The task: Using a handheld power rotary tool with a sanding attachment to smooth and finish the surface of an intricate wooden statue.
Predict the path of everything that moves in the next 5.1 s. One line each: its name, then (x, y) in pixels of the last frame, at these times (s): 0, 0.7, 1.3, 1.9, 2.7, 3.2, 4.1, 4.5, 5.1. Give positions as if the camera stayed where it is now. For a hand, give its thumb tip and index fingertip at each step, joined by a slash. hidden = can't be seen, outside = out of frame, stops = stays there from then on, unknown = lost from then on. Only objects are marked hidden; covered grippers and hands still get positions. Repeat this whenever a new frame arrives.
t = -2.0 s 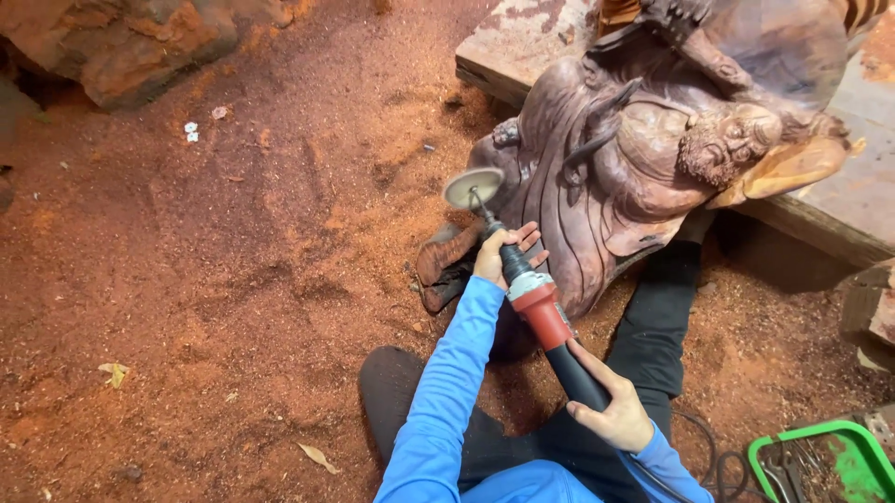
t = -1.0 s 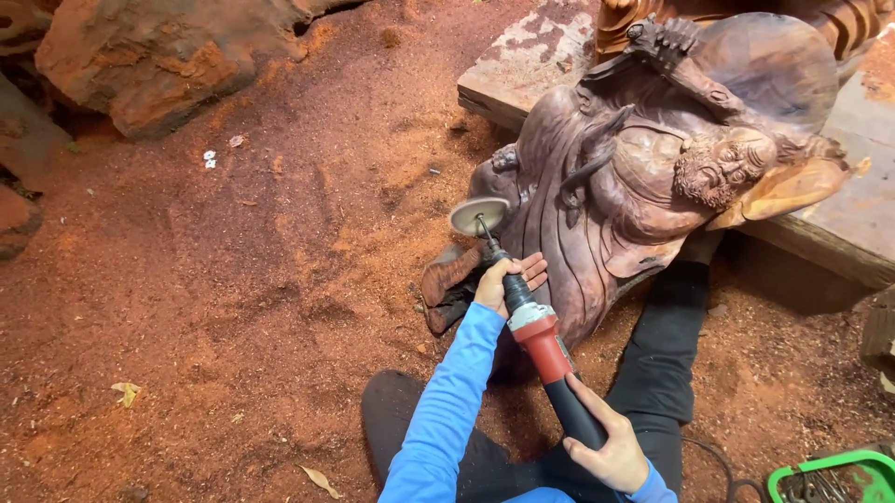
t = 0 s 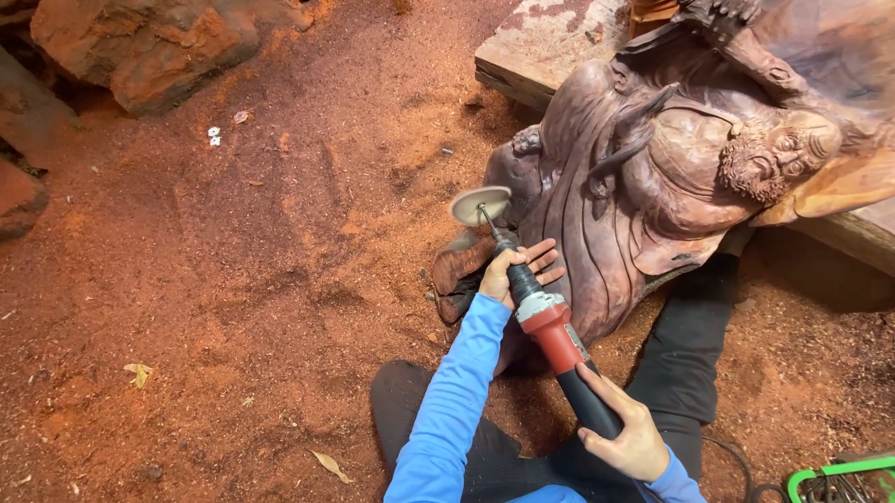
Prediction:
red and black rotary tool with sanding disc: (545, 317) (556, 311) (649, 264) (670, 254) (669, 261) (668, 268) (675, 265) (671, 266) (636, 277)
left hand: (524, 258)/(523, 256) (542, 241)/(546, 244) (626, 191)/(624, 198) (629, 189)/(628, 194) (635, 193)/(638, 205) (630, 206)/(636, 216) (638, 198)/(642, 206) (641, 194)/(639, 201) (601, 204)/(605, 216)
right hand: (584, 431)/(581, 367) (594, 432)/(597, 364) (701, 385)/(707, 304) (757, 370)/(738, 283) (750, 373)/(735, 292) (751, 383)/(729, 298) (752, 385)/(736, 301) (742, 387)/(732, 305) (708, 381)/(700, 300)

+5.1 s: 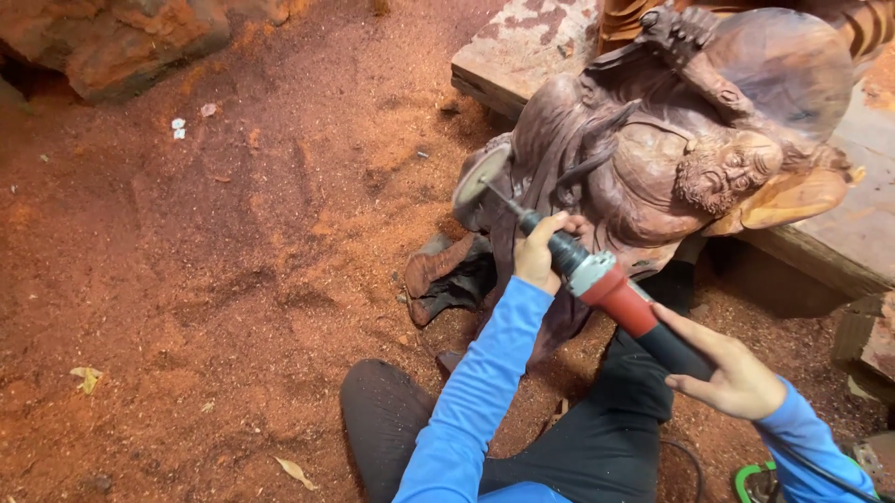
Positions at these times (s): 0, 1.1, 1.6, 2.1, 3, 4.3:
red and black rotary tool with sanding disc: (603, 282) (633, 257) (629, 261) (636, 242) (634, 239) (632, 257)
left hand: (570, 211)/(574, 223) (595, 197)/(596, 206) (589, 206)/(590, 215) (579, 192)/(587, 201) (581, 193)/(584, 199) (586, 204)/(587, 212)
right hand: (668, 381)/(662, 304) (713, 361)/(686, 284) (720, 360)/(684, 283) (766, 334)/(722, 249) (761, 330)/(716, 241) (741, 361)/(705, 271)

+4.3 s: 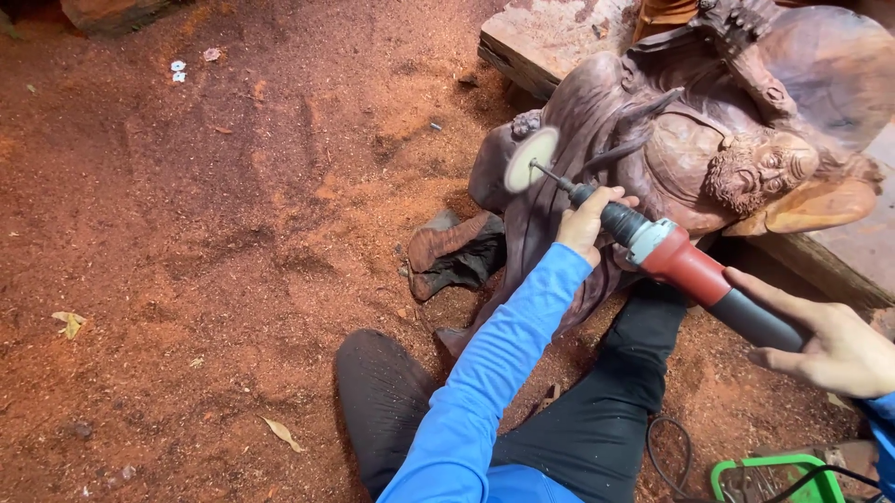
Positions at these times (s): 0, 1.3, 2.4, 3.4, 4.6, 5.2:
red and black rotary tool with sanding disc: (660, 247) (640, 284) (639, 277) (624, 298) (623, 311) (524, 429)
left hand: (622, 189)/(620, 197) (600, 226)/(599, 230) (598, 218)/(594, 220) (586, 239)/(581, 241) (582, 255)/(583, 259) (516, 364)/(521, 356)
right hand: (757, 359)/(733, 268) (735, 387)/(703, 300) (734, 391)/(696, 299) (709, 413)/(676, 325) (724, 426)/(677, 332) outside/(546, 440)

